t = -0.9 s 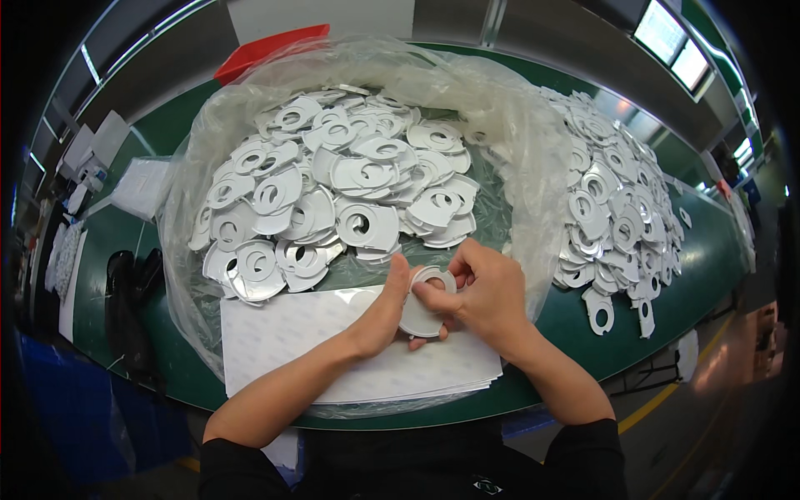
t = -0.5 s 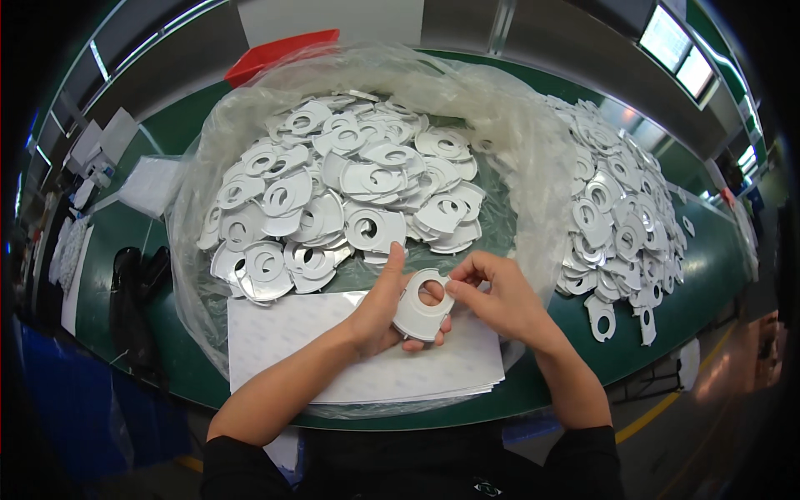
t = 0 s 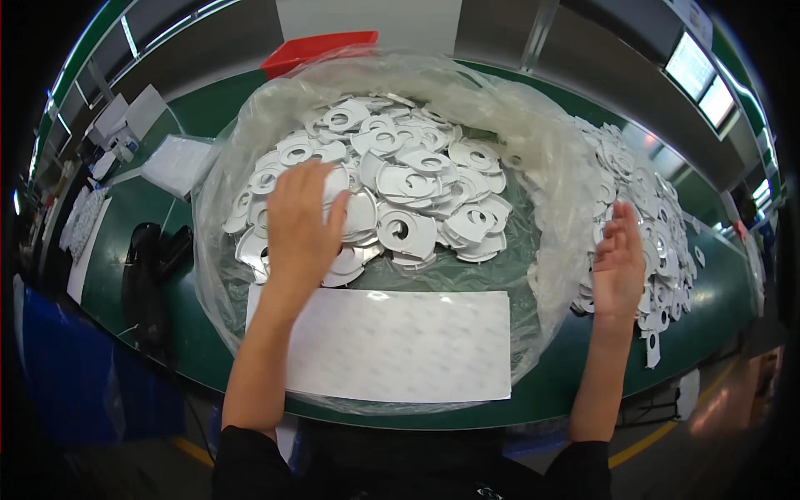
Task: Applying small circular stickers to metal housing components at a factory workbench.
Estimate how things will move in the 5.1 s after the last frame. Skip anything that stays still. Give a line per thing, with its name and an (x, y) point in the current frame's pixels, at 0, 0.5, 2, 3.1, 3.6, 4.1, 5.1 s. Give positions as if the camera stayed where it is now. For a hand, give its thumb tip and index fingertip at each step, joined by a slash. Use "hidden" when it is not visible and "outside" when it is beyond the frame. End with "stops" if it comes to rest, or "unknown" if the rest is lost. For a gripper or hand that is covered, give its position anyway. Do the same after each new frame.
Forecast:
white metal housing plate with round hole: (331, 186) (324, 181) (451, 284) (449, 286) (449, 286) (455, 294) (454, 304)
left hand: (349, 201)/(334, 172) (325, 199)/(308, 187) (422, 247)/(468, 273) (420, 246)/(468, 278) (452, 278)/(459, 281) (455, 292)/(467, 289) (423, 241)/(483, 297)
right hand: (627, 219)/(620, 204) (469, 382)/(465, 359) (491, 283)/(501, 266) (469, 281)/(478, 274) (471, 286)/(475, 274) (474, 280)/(469, 272) (460, 277)/(485, 288)

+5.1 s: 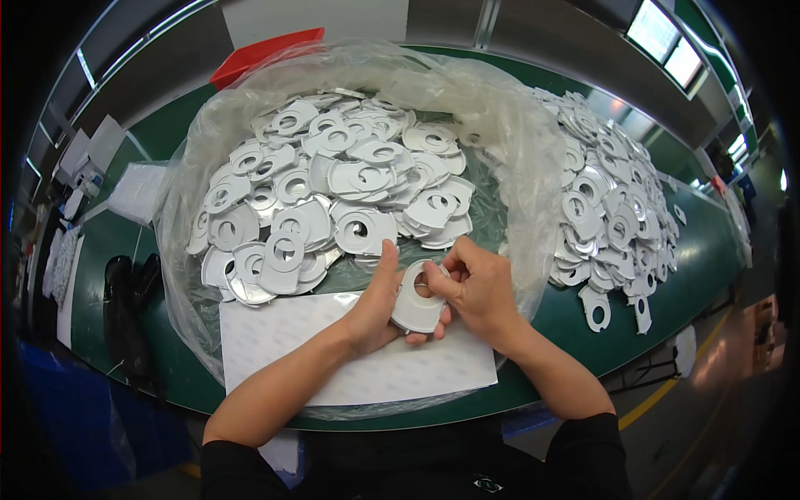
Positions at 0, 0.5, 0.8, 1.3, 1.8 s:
white metal housing plate with round hole: (282, 260) (282, 260) (282, 260) (331, 260) (391, 259)
left hand: (382, 236)/(454, 285) (383, 236)/(440, 296) (398, 238)/(439, 292) (292, 274)/(266, 241) (376, 246)/(407, 231)
right hand: (427, 267)/(455, 275) (436, 293)/(462, 285) (448, 269)/(454, 274) (498, 233)/(493, 216) (422, 357)/(415, 328)

